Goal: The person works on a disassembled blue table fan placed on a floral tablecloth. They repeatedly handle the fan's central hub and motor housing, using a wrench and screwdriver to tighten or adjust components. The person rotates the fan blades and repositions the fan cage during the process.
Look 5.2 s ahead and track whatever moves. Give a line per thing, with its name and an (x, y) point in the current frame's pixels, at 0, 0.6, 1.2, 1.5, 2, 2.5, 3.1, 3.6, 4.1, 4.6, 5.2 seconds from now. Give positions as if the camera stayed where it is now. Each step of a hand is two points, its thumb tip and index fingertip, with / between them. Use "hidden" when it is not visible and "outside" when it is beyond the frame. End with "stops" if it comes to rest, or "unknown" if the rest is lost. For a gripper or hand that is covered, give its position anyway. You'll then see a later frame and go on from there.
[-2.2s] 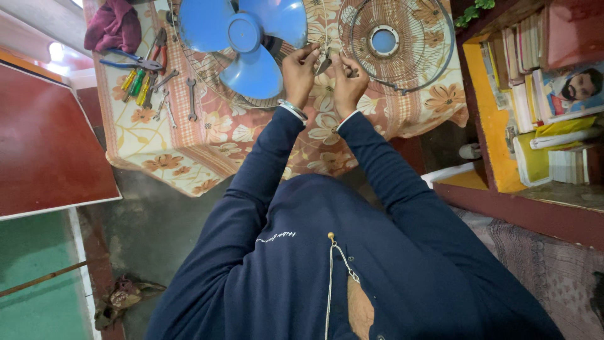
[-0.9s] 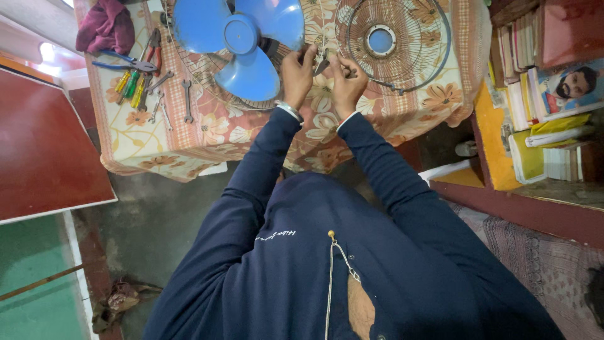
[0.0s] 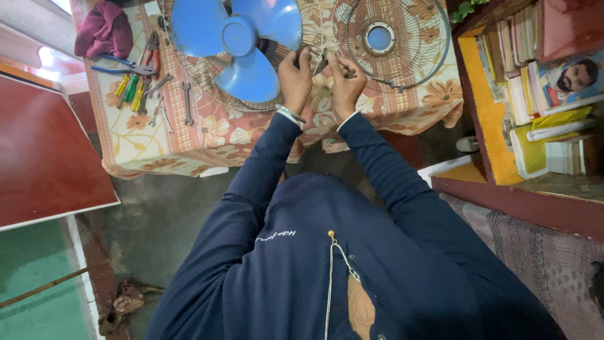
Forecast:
small steel wrench: hidden hidden (355, 109) (337, 107) (328, 78) (331, 76) (329, 73) (333, 69) (333, 68) (331, 67) (339, 65)
blue-bladed table fan with rear cage: (238, 37) (248, 32) (248, 32) (248, 32) (256, 38) (261, 37) stops
left hand: (306, 49)/(306, 55) (343, 97)/(341, 87) (343, 119)/(339, 113) (333, 119)/(331, 104) (317, 92)/(326, 96) (323, 87)/(326, 99) (327, 91)/(322, 95) (325, 92)/(321, 78) (329, 90)/(325, 73) (326, 84)/(323, 70) (340, 82)/(334, 77)
right hand: (333, 57)/(334, 57) (394, 76)/(381, 78) (375, 92)/(366, 92) (350, 86)/(343, 82) (351, 63)/(357, 51) (343, 65)/(358, 51) (342, 63)/(357, 48) (350, 62)/(353, 52) (339, 67)/(354, 56) stops

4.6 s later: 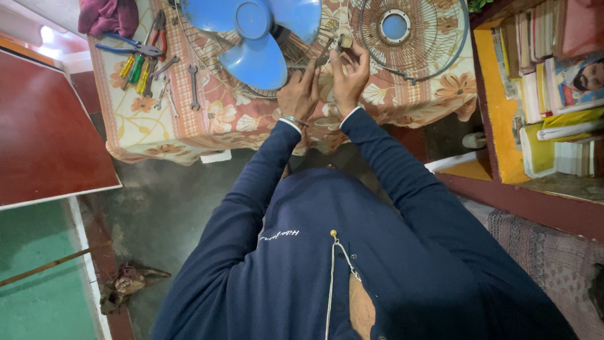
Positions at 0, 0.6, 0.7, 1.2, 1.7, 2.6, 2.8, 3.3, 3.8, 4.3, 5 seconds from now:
small steel wrench: (323, 53) (330, 51) (331, 49) (336, 35) (335, 19) (326, 41) (324, 47) (323, 51) (328, 50) stops
left hand: (317, 70)/(314, 56) (331, 69)/(325, 64) (332, 67)/(325, 63) (341, 53)/(333, 57) outside (313, 4)/(306, 7) (314, 65)/(312, 51) (317, 71)/(314, 55) (325, 73)/(324, 57) (332, 70)/(328, 56) (328, 74)/(325, 59)
right hand: (332, 54)/(347, 44) (333, 54)/(348, 45) (333, 54)/(348, 45) (330, 56)/(348, 42) (334, 51)/(346, 40) (340, 47)/(346, 38) (340, 47)/(346, 39) (340, 47)/(345, 42) (340, 46)/(344, 42) (351, 43)/(347, 46) (342, 48)/(344, 45)

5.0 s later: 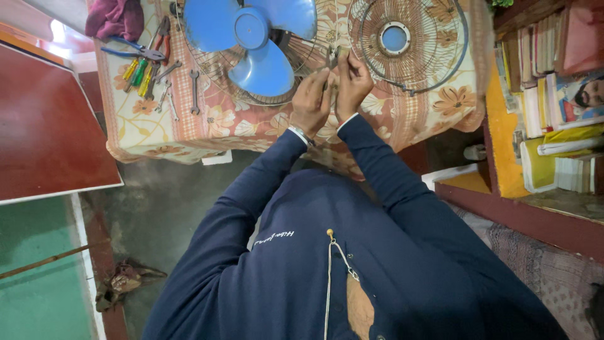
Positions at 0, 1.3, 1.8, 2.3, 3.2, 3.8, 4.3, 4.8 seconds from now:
small steel wrench: (329, 59) (322, 57) (323, 57) (326, 57) (329, 47) (325, 53) (330, 57) (330, 43)
left hand: (329, 82)/(326, 68) (317, 67)/(315, 60) (320, 68)/(318, 59) (325, 67)/(323, 59) (322, 13)/(317, 20) (322, 64)/(321, 55) (329, 70)/(328, 60) outside/(325, 2)

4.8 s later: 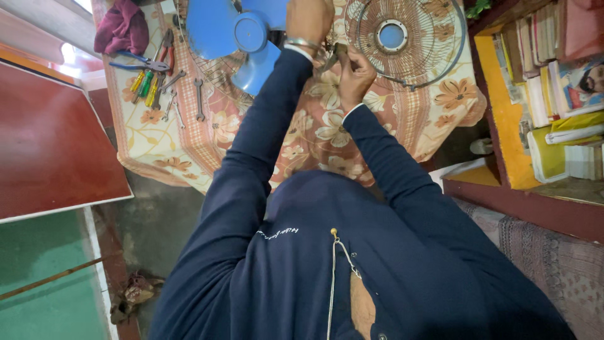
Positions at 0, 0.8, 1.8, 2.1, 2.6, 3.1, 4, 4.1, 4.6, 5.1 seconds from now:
small steel wrench: (327, 43) (322, 50) hidden hidden (322, 49) (325, 53) hidden hidden hidden (317, 94)
left hand: outside/(321, 5) (320, 62)/(318, 51) (324, 15)/(317, 25) (319, 14)/(314, 18) (319, 58)/(316, 49) (322, 62)/(319, 54) (327, 54)/(323, 46) (332, 65)/(329, 52) (302, 61)/(306, 61) (319, 54)/(318, 44)

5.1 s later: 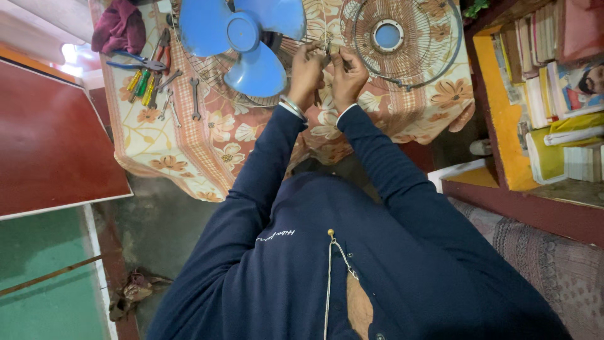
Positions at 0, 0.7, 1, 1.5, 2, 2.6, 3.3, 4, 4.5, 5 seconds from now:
left hand: (317, 55)/(316, 45) (317, 45)/(317, 51) (317, 45)/(317, 50) (318, 45)/(320, 50) (320, 46)/(322, 51) (321, 42)/(320, 48) (316, 42)/(314, 49) (304, 49)/(316, 53) stops

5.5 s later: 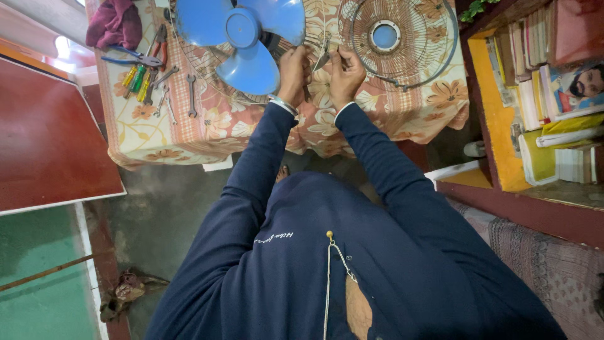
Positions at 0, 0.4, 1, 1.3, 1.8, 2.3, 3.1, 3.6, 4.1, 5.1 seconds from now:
left hand: (305, 48)/(311, 51) (310, 43)/(310, 52) (315, 47)/(315, 45) (315, 38)/(316, 55) (316, 45)/(317, 53) (316, 46)/(316, 47) (313, 45)/(314, 56) (313, 43)/(315, 51) (316, 43)/(316, 52) (311, 46)/(315, 52)

